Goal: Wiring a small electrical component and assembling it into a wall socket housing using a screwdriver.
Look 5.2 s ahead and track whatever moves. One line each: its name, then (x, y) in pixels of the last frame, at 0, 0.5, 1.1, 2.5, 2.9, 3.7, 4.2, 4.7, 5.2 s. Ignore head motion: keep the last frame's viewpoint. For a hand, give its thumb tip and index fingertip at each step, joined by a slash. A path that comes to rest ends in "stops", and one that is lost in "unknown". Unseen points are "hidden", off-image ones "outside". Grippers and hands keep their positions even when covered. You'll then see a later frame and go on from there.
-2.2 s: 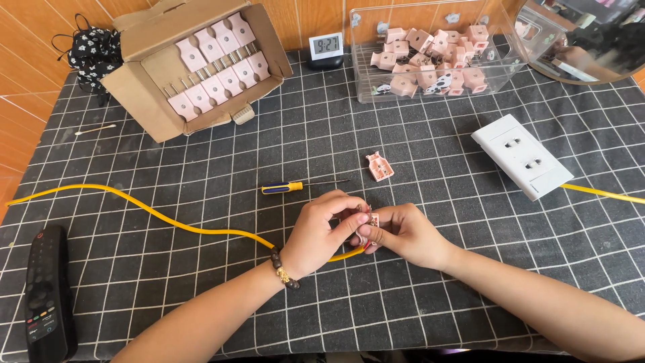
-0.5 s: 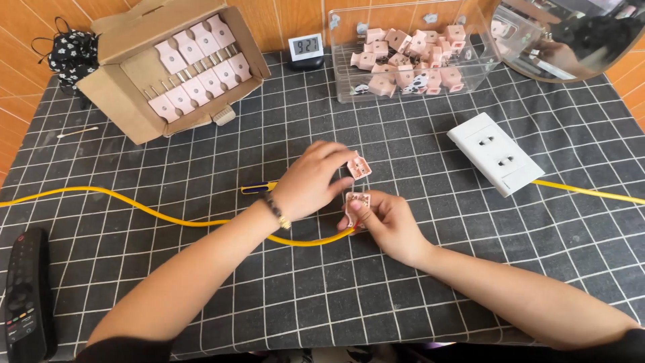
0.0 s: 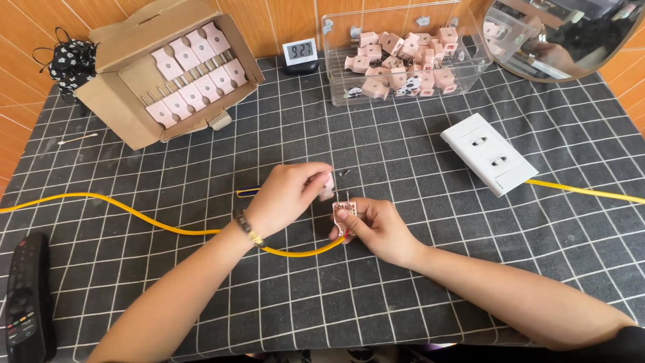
pink plug body with metal prongs: (345, 215) (345, 211) (348, 214) (331, 238) (318, 283) (325, 280) (325, 276) (342, 208) (343, 198)
pink plug cover half: (328, 186) (306, 200) (333, 214) hidden hidden hidden hidden hidden hidden
yellow electrical cable: (171, 229) (170, 228) (169, 228) (157, 222) (157, 219) (160, 218) (152, 217) (162, 219) (164, 214)
left hand: (325, 179)/(333, 174) (309, 215)/(314, 186) (338, 230)/(340, 209) (305, 194)/(310, 182) (321, 193)/(328, 179) (320, 214)/(334, 201) (325, 208)/(317, 214) (316, 188)/(321, 183) (333, 204)/(340, 200)
right hand: (334, 210)/(336, 227) (336, 205)/(335, 223) (338, 210)/(340, 225) (325, 247)/(317, 232) (321, 275)/(304, 267) (328, 276)/(312, 263) (331, 276)/(313, 260) (329, 221)/(324, 212) (331, 212)/(327, 199)

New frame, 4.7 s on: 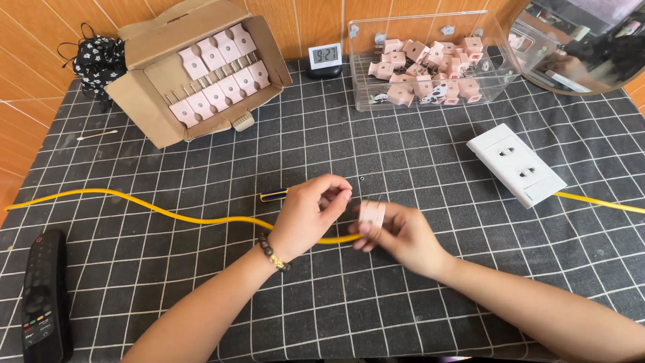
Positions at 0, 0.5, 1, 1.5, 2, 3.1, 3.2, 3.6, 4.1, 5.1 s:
pink plug body with metal prongs: (372, 215) (372, 205) (368, 204) (345, 184) (359, 199) (373, 206) (373, 206) (375, 210) (403, 170) (401, 171)
yellow electrical cable: (192, 220) (193, 215) (192, 214) (182, 210) (186, 212) (193, 211) (193, 211) (198, 214) (206, 214) (208, 208)
yellow and blue screwdriver: (280, 193) (280, 193) (280, 193) (280, 193) (280, 193) (280, 193) (280, 193) (280, 193) (302, 189) (344, 190)
left hand: (346, 194)/(351, 189) (362, 211)/(370, 207) (365, 210)/(366, 190) (341, 187)/(337, 170) (357, 203)/(354, 185) (368, 215)/(367, 195) (367, 215)/(368, 195) (371, 219)/(371, 200) (298, 200)/(314, 173) (343, 194)/(347, 189)
right hand: (359, 228)/(352, 218) (359, 219)/(354, 206) (362, 223)/(381, 164) (363, 209)/(361, 178) (377, 194)/(381, 192) (369, 225)/(369, 210) (368, 226)/(368, 209) (367, 233)/(375, 219) (393, 182)/(396, 177) (387, 185)/(396, 179)

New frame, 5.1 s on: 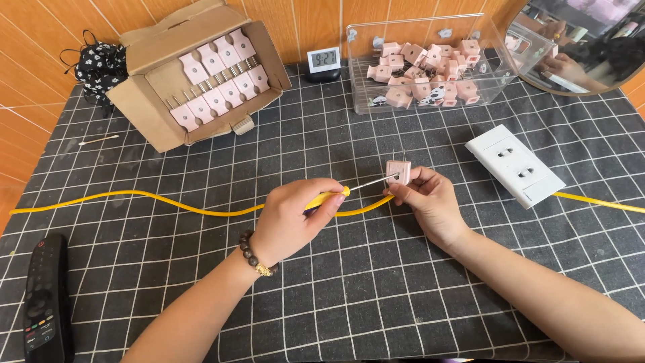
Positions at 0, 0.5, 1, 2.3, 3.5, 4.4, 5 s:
pink plug body with metal prongs: (399, 173) (397, 176) (395, 176) (390, 179) (391, 178) (387, 180) (385, 179)
yellow and blue screwdriver: (341, 193) (342, 199) (352, 208) (352, 203) (348, 200) (343, 194) (351, 199)
left hand: (341, 196)/(344, 191) (343, 198)/(343, 198) (352, 217)/(352, 217) (354, 214)/(360, 212) (352, 208)/(355, 190) (342, 204)/(351, 200) (351, 213)/(359, 210)

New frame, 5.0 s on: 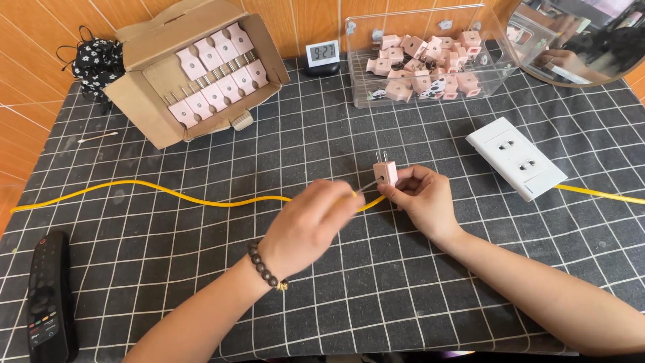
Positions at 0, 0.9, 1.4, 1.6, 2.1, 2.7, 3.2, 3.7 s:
pink plug body with metal prongs: (386, 174) (386, 176) (387, 174) (389, 175) (388, 175) (387, 174) (402, 164) (376, 230)
yellow electrical cable: (205, 203) (206, 203) (206, 202) (208, 203) (208, 203) (206, 205) (215, 210) (192, 255)
yellow and blue screwdriver: (352, 195) (350, 198) (343, 194) (343, 194) (338, 189) (318, 168) (294, 168) (294, 168)
left hand: (352, 209)/(360, 205) (355, 213)/(360, 206) (342, 202)/(350, 204) (333, 195)/(333, 204) (335, 198)/(341, 186) (313, 172)/(321, 173) (379, 264)/(388, 263) (373, 251)/(385, 225)
right hand: (378, 189)/(387, 181) (378, 189)/(387, 179) (379, 188)/(388, 180) (379, 187)/(389, 181) (380, 187)/(390, 181) (379, 189)/(388, 180) (414, 162)/(395, 147) (376, 235)/(365, 226)

